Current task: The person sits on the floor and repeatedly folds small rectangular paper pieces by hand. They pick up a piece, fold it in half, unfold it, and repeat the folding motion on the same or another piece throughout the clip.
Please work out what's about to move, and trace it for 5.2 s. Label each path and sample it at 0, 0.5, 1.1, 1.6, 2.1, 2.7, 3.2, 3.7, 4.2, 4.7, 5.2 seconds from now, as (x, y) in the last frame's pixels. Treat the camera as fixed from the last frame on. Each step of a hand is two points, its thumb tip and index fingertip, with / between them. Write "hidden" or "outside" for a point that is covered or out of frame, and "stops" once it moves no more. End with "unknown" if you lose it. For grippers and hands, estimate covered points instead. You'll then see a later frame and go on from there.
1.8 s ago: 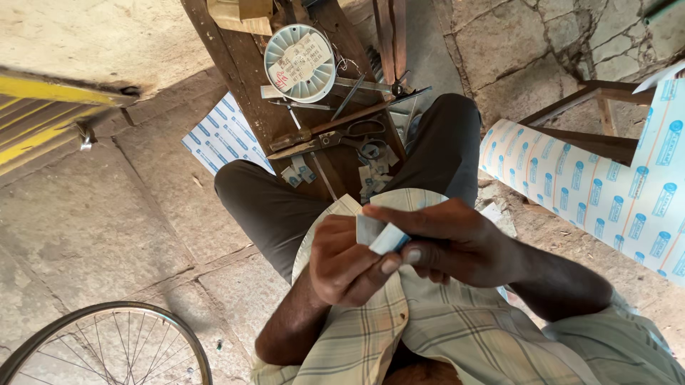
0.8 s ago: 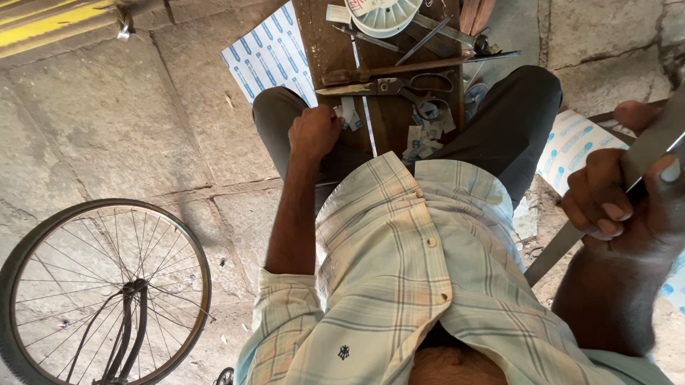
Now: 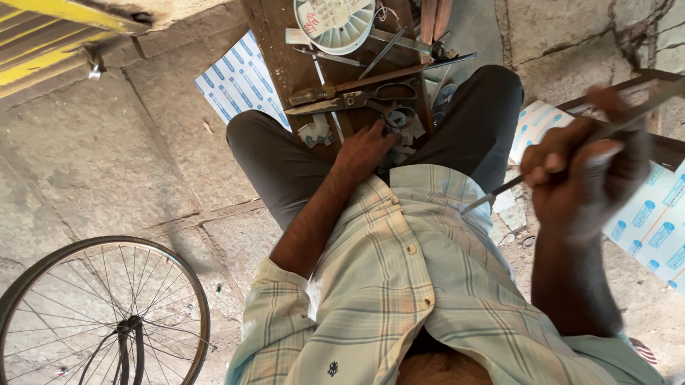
steel ruler: (578, 147) (555, 146) (507, 152) (457, 145) (456, 152) (446, 166) (462, 179) (462, 182) (492, 205) (472, 212) (499, 147)
small white-and-blue paper piece: hidden hidden (398, 146) (404, 143) (404, 146) (415, 145) (417, 152) (419, 155) (414, 158) (413, 192) (426, 172)
left hand: (383, 149)/(396, 138) (382, 148)/(393, 138) (396, 157)/(401, 135) (408, 151)/(413, 132) (414, 163)/(412, 149) (412, 169)/(415, 153) (415, 171)/(418, 159) (417, 175)/(420, 164) (416, 181)/(417, 167) (417, 188)/(421, 178) (418, 173)/(425, 153)
right hand: (609, 152)/(591, 101) (581, 146)/(550, 117) (514, 137)/(502, 113) (462, 162)/(445, 122) (455, 171)/(448, 130) (448, 183)/(438, 147) (461, 199)/(417, 136) (463, 201)/(420, 143) (462, 223)/(414, 145) (458, 237)/(416, 164) (476, 157)/(453, 151)

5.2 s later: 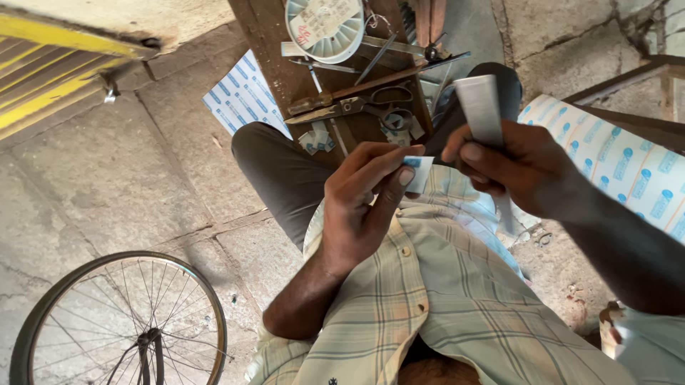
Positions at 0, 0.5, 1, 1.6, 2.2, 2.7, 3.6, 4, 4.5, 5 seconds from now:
steel ruler: (490, 144) (497, 152) (523, 169) (527, 196) (538, 192) (554, 179) (457, 171) (449, 171) (513, 146) (492, 185)
small white-and-blue paper piece: (416, 173) (431, 182) (434, 187) (438, 198) (448, 205) (455, 233) (448, 197) (446, 207) (422, 184) (432, 178)
left hand: (409, 175)/(414, 155) (427, 185)/(423, 172) (433, 189)/(426, 176) (429, 206)/(430, 189) (437, 194)/(433, 186) (441, 209)/(439, 217) (448, 193)/(438, 180) (436, 204)/(432, 194) (399, 175)/(400, 167) (425, 179)/(418, 159)
right hand: (468, 156)/(445, 151) (452, 180)/(443, 172) (450, 186)/(449, 175) (456, 194)/(459, 187) (472, 197)/(463, 186) (476, 214)/(467, 207) (466, 185)/(452, 173) (461, 197)/(451, 184) (528, 180)/(500, 179) (439, 189)/(447, 175)

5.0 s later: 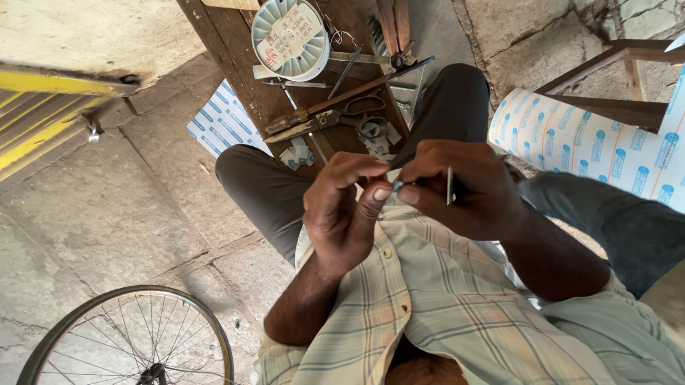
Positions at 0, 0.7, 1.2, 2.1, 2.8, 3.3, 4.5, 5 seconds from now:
steel ruler: (452, 186) (462, 177) (451, 157) (376, 196) (456, 146) (387, 175) (486, 171) (457, 179)
small white-and-blue paper piece: (395, 186) (384, 170) (377, 165) (388, 204) (375, 238) (354, 180) (298, 152) hidden
left hand: (387, 188)/(378, 170) (395, 192)/(381, 187) (383, 184)/(391, 191) (401, 222)/(389, 234) (377, 261)/(379, 255) (357, 202)/(367, 210) (293, 161)/(291, 163) (312, 164)/(311, 170)
right hand: (404, 195)/(409, 181) (403, 186)/(414, 178) (413, 175)/(408, 155) (412, 215)/(381, 180) (477, 180)/(419, 164) (403, 202)/(382, 153) (499, 126)/(460, 103) (439, 148)/(430, 121)

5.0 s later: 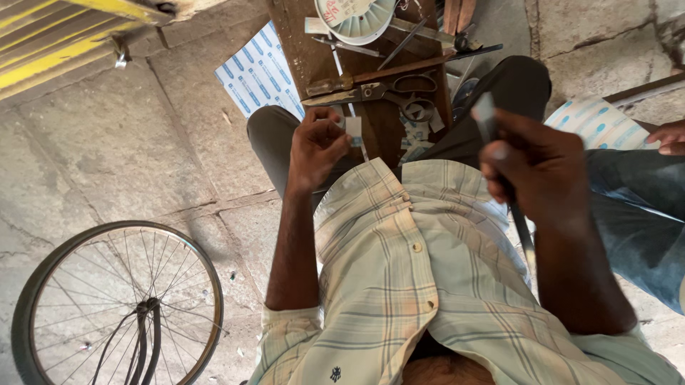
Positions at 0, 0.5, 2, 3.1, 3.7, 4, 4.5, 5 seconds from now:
steel ruler: (507, 182) (540, 121) (476, 132) (437, 166) (440, 169) (444, 179) (461, 195) (453, 214)
small white-and-blue paper piece: (353, 132) (388, 141) (378, 158) (401, 149) (406, 152) (405, 159) (402, 162) (406, 210)
left hand: (348, 135)/(345, 142) (394, 142)/(372, 157) (393, 168)/(392, 154) (401, 178)/(402, 161) (402, 178)/(404, 165) (400, 181)/(400, 168) (407, 188)/(402, 183) (408, 209)/(415, 202)
right hand: (497, 145)/(493, 114) (567, 87)/(561, 58) (479, 160)/(481, 125) (441, 196)/(425, 145) (441, 197)/(423, 147) (441, 203)/(411, 146) (451, 234)/(406, 154) (446, 264)/(405, 180)

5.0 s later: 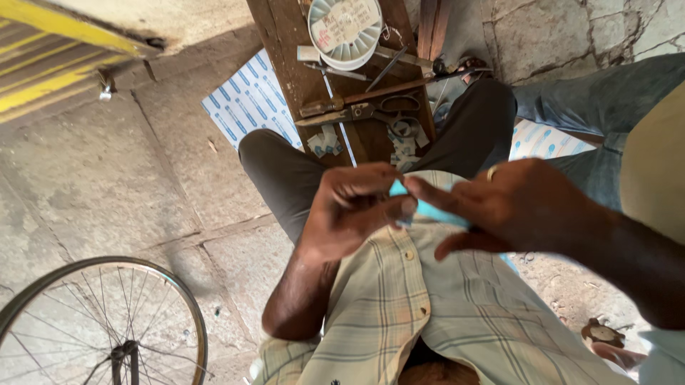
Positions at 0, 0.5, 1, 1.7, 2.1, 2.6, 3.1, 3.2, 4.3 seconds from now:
steel ruler: (447, 212) (493, 195) (490, 164) (520, 182) (506, 218) (506, 206) (487, 168) (450, 162) (436, 189)
small white-and-blue paper piece: (405, 210) (398, 187) (418, 176) (420, 190) (425, 194) (424, 199) (428, 204) (430, 202) (440, 218)
left hand: (408, 207)/(414, 201) (393, 192)/(403, 180) (407, 185)/(402, 173) (417, 195)/(412, 184) (417, 196)/(416, 185) (425, 206)/(416, 194) (416, 203)/(411, 194) (419, 204)/(412, 195) (427, 218)/(424, 212)
right hand: (443, 261)/(403, 181) (457, 202)/(461, 123) (447, 169)/(428, 161) (433, 190)/(435, 178) (433, 196)/(436, 186) (438, 199)/(441, 189) (477, 173)/(470, 152) (458, 179)/(452, 167) (450, 205)/(445, 209)

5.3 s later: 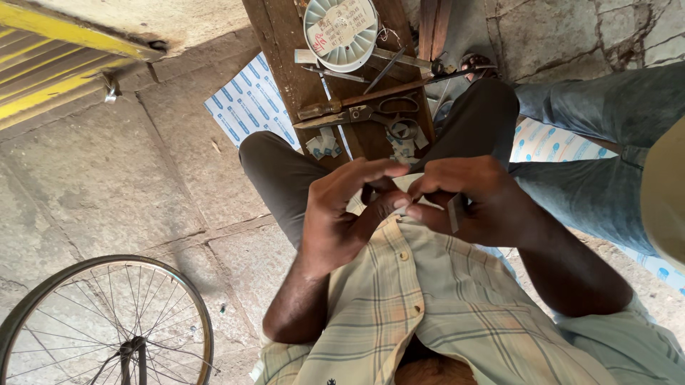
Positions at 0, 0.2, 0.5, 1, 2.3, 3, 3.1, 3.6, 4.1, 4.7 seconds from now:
steel ruler: (456, 212) (447, 221) (496, 181) hidden (387, 210) (463, 169) (449, 167) (454, 145) (469, 171) (483, 167)
small white-and-blue paper piece: (409, 205) (410, 213) (403, 179) (384, 160) (402, 230) (399, 181) (401, 178) (353, 125) (322, 138) (319, 138)
left hand: (408, 201)/(404, 169) (406, 207)/(400, 167) (422, 205)/(414, 185) (394, 174)/(394, 180) (420, 248)/(411, 243) (404, 200)/(404, 205) (406, 198)/(409, 195) (357, 145)/(354, 159) (314, 140)/(306, 141) (391, 159)/(393, 145)
right hand: (412, 215)/(419, 203) (415, 215)/(418, 206) (426, 189)/(429, 175) (452, 173)/(430, 129) (428, 234)/(390, 202) (460, 177)/(460, 128) (448, 182)/(447, 134) (453, 161)/(456, 117) (459, 159)/(462, 118) (472, 154)/(476, 113)

